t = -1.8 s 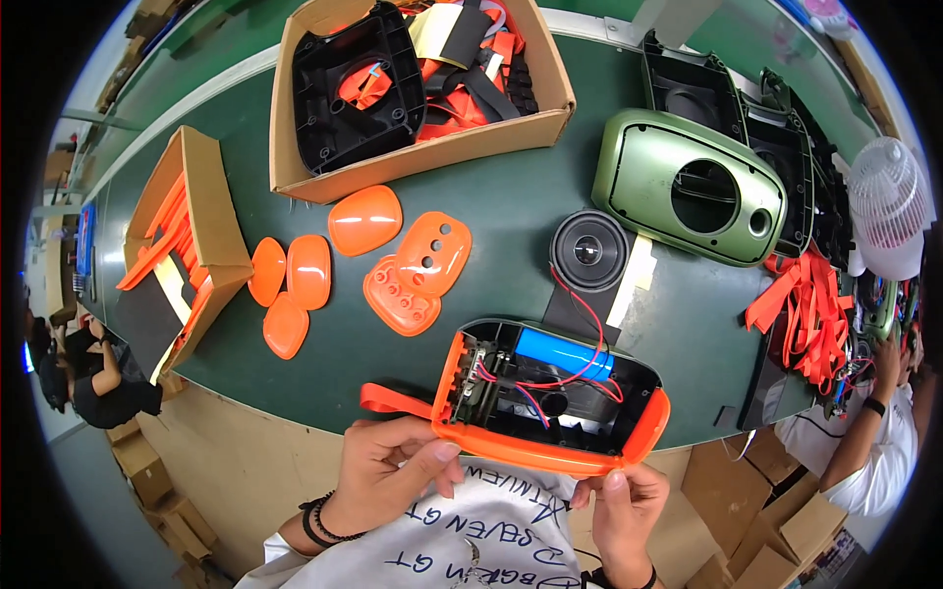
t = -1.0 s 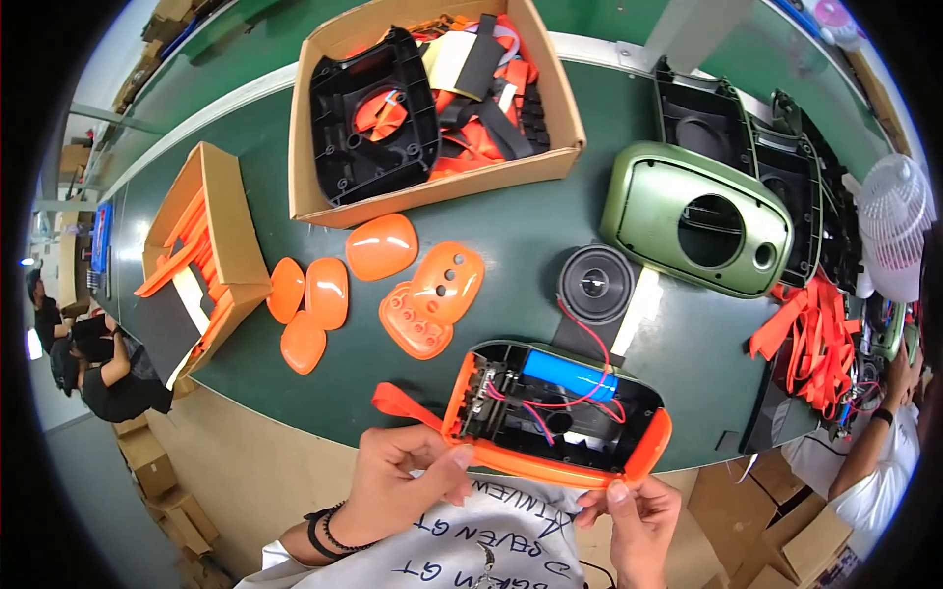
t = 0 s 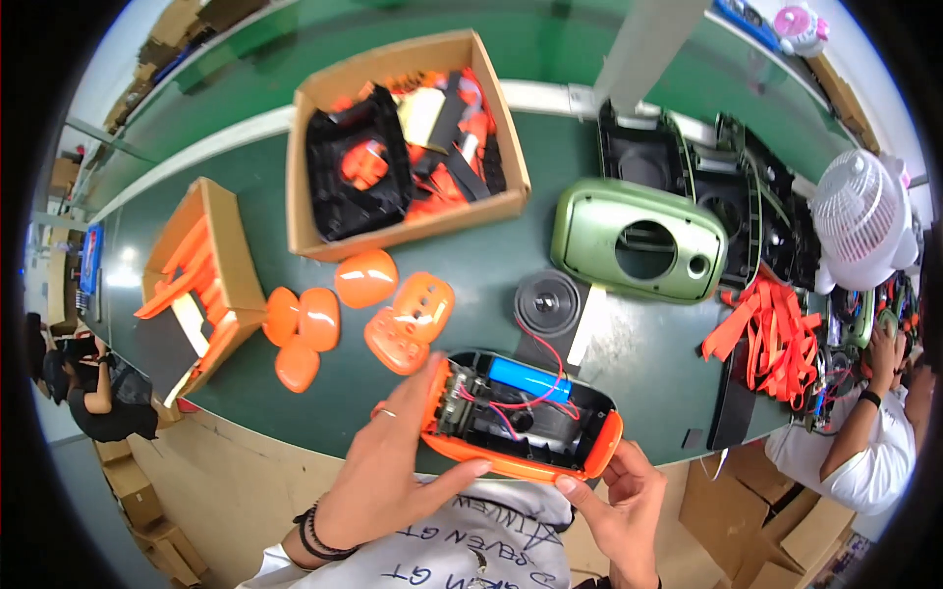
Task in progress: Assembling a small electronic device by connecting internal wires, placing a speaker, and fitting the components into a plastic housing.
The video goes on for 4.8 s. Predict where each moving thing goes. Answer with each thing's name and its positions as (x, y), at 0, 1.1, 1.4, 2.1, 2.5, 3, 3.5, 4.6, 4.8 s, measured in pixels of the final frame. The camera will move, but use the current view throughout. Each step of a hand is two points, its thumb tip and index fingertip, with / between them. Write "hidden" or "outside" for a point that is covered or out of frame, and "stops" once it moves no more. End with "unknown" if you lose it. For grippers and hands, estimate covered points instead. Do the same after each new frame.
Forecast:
orange and black housing with battery: (522, 418) (506, 452) (506, 452) (506, 452) (506, 452) (512, 428) (515, 392) (514, 379) (513, 372)
green plastic housing shell: (638, 243) (638, 243) (642, 253) (617, 287) (609, 371) (614, 398) stops
round black speaker driver: (547, 302) (547, 302) (547, 302) (497, 317) (484, 386) (599, 426) (637, 382) (646, 366) (619, 376)
left hand: (482, 467)/(433, 352) (515, 514)/(489, 451) (545, 394)/(534, 318) (492, 368)/(511, 277) (492, 443)/(526, 360) (551, 493)/(563, 416) (465, 409)/(476, 348) (518, 517)/(549, 494) (516, 484)/(536, 462)
right hand: (558, 479)/(585, 439) (689, 282)/(743, 233) (671, 285)/(727, 240) (671, 334)/(726, 272) (610, 448)/(611, 438) (586, 472)/(634, 415) (636, 426)/(669, 364) (648, 400)/(664, 370) (645, 380)/(654, 376)

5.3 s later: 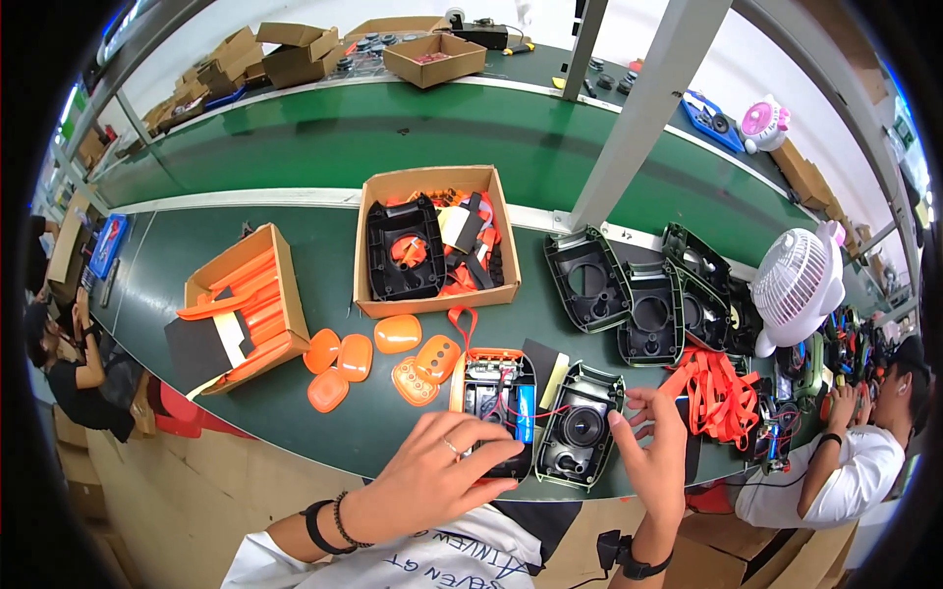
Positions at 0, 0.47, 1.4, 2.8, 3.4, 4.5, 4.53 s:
round black speaker driver: (582, 427) (576, 423) (604, 414) (577, 424) stops
yellow-backed foam adhesive sheet: (460, 228) (460, 228) (460, 228) (461, 223) (509, 317) (473, 416) (478, 419)
left hand: (506, 484)/(512, 455) (514, 484)/(527, 459) (494, 496)/(497, 458) (464, 252)/(457, 217) (495, 317)/(475, 294) (462, 426)/(457, 406) (465, 428)/(461, 406)
right hand: (615, 420)/(629, 399) (581, 441)/(601, 404) (591, 439)/(619, 400) (613, 457)/(634, 413) (593, 495)/(620, 463) (474, 492)/(499, 457) (476, 493)/(498, 460)

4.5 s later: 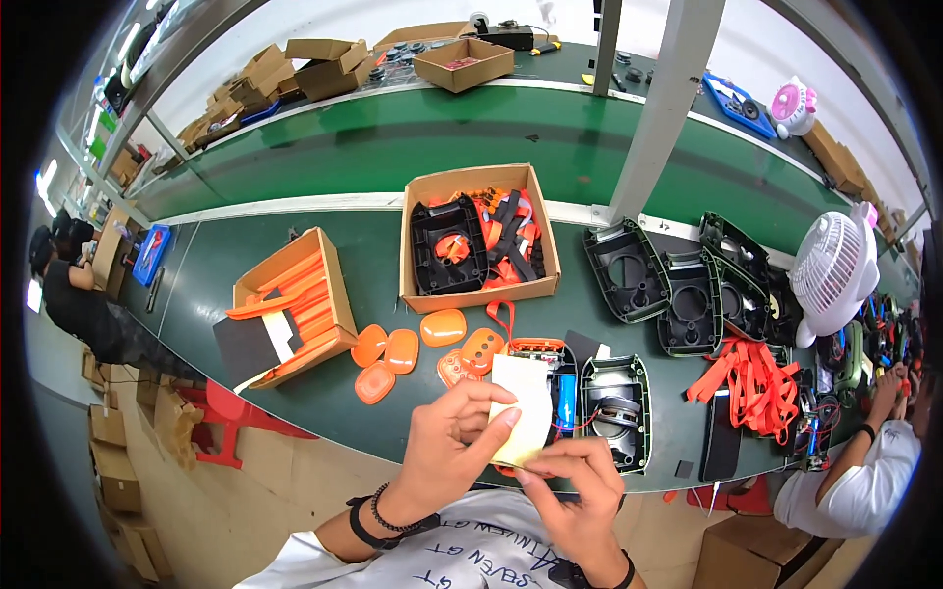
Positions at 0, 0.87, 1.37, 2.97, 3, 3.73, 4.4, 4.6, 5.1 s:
yellow-backed foam adhesive sheet: (522, 408) (578, 440) (584, 433) (698, 400) stops
small black foam strip: hidden (556, 464) (553, 465) (606, 486) (616, 482) (640, 430) (637, 454) stops
left hand: (508, 416)/(505, 394) (531, 483)/(544, 449) (538, 477)/(546, 456) (577, 504)/(595, 481) (578, 495)/(596, 469) (606, 431)/(618, 403) (597, 445)/(615, 417) stops
right hand: (516, 481)/(539, 447) (562, 477)/(581, 457) (551, 476)/(559, 468) (608, 495)/(631, 470) (617, 486)/(640, 464) (648, 434)/(667, 422) (623, 456)/(662, 425) (622, 455)/(662, 425) (618, 454)/(655, 430)

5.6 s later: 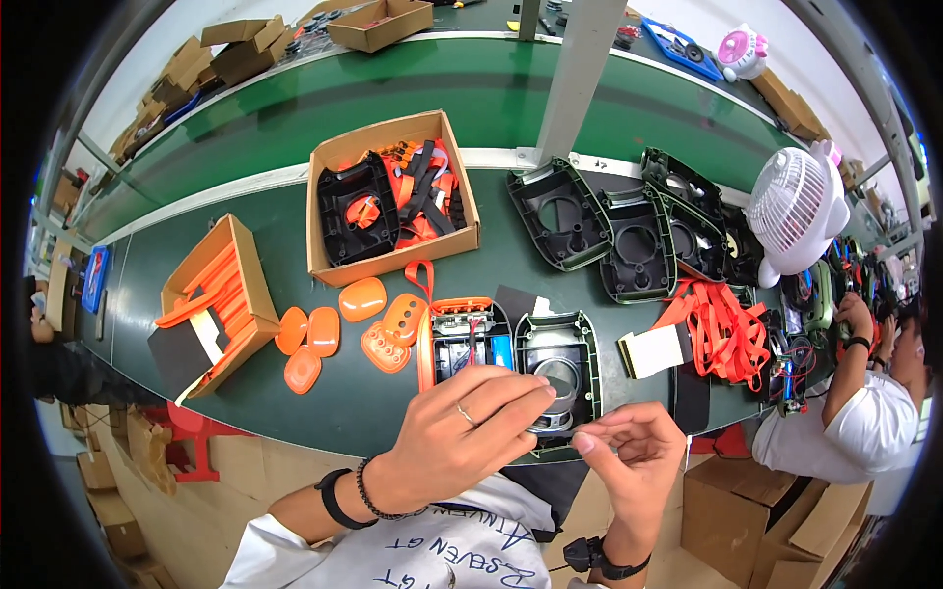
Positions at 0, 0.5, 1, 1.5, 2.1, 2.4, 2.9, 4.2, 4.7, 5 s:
round black speaker driver: (544, 409) (547, 420) (542, 431) (572, 409) (561, 387) stops
yellow-backed foam adhesive sheet: (656, 350) (656, 350) (656, 350) (656, 350) (656, 350) (656, 350) (656, 350) (656, 350) (656, 363) (652, 379)
left hand: (516, 420)/(541, 394) (514, 435)/(538, 404) (505, 435)/(535, 407) (528, 476)/(553, 441) (534, 506)/(561, 473) (535, 506)/(564, 478) (538, 509)/(558, 479) (523, 523)/(553, 497) (535, 504)/(559, 485) (530, 507)/(555, 488)
right hand: (579, 440)/(605, 419) (568, 451)/(599, 427) (569, 442)/(594, 403) (574, 446)/(580, 377) (584, 414)/(558, 372) (585, 411)/(556, 370) (580, 412)/(553, 369) (651, 359)/(659, 324) (659, 377)/(653, 352) (670, 386)/(672, 375)

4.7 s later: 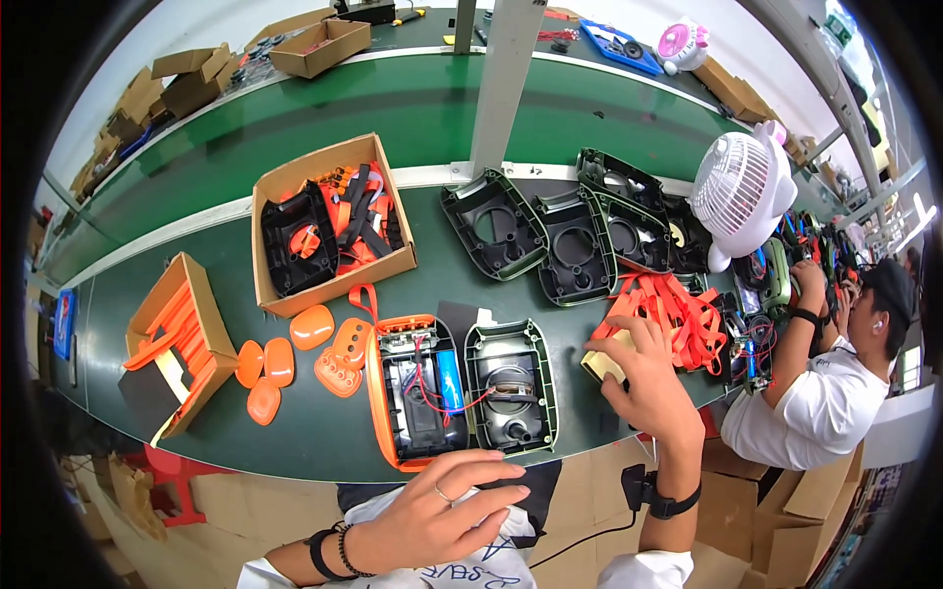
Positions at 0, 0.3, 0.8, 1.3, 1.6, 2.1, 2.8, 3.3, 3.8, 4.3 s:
yellow-backed foam adhesive sheet: (606, 361) (604, 376) (520, 460) (521, 463) (529, 470) (530, 473) (598, 360) (587, 355) stops
small black foam strip: hidden hidden hidden hidden hidden (501, 469) (444, 447) (502, 484) (507, 483) (577, 408)
left hand: (501, 512)/(520, 491) (497, 514)/(516, 494) (520, 498)/(533, 464) (502, 479)/(510, 456) (498, 480)/(504, 461) (498, 481)/(497, 463) (440, 454)/(436, 441) (495, 493)/(496, 477) (487, 486)/(493, 465) (503, 406)/(518, 372)
right hand: (612, 374)/(602, 350) (623, 381)/(623, 370) (552, 472)/(559, 457) (518, 473)/(528, 461) (516, 479)/(524, 467) (513, 481)/(522, 469) (638, 352)/(644, 342) (502, 484)/(508, 473) (522, 489)/(547, 460) (567, 419)/(591, 407)

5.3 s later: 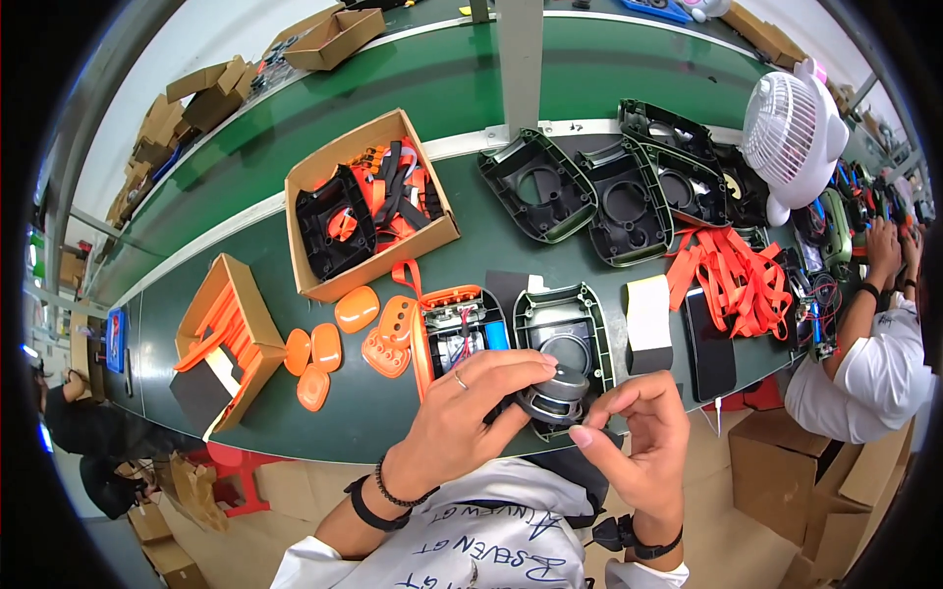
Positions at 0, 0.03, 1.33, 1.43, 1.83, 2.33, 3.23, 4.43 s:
round black speaker driver: (556, 395) (555, 395) (548, 429) (553, 434) (555, 413) (576, 365) stops
small black foam strip: (578, 424) (577, 424) (604, 442) (603, 439) hidden hidden hidden hidden
left hand: (524, 404)/(546, 367) (524, 404)/(547, 367) (528, 423)/(535, 398) (531, 431)/(538, 402) (518, 413)/(549, 398) (554, 500)/(579, 471) (581, 463)/(592, 438) (599, 473)/(593, 452)
right hand: (571, 432)/(611, 404) (572, 433)/(611, 404) (570, 458)/(594, 426) (574, 459)/(596, 418) (560, 452)/(578, 364) (608, 393)/(572, 348) (600, 385)/(560, 356) (586, 399)/(558, 367)

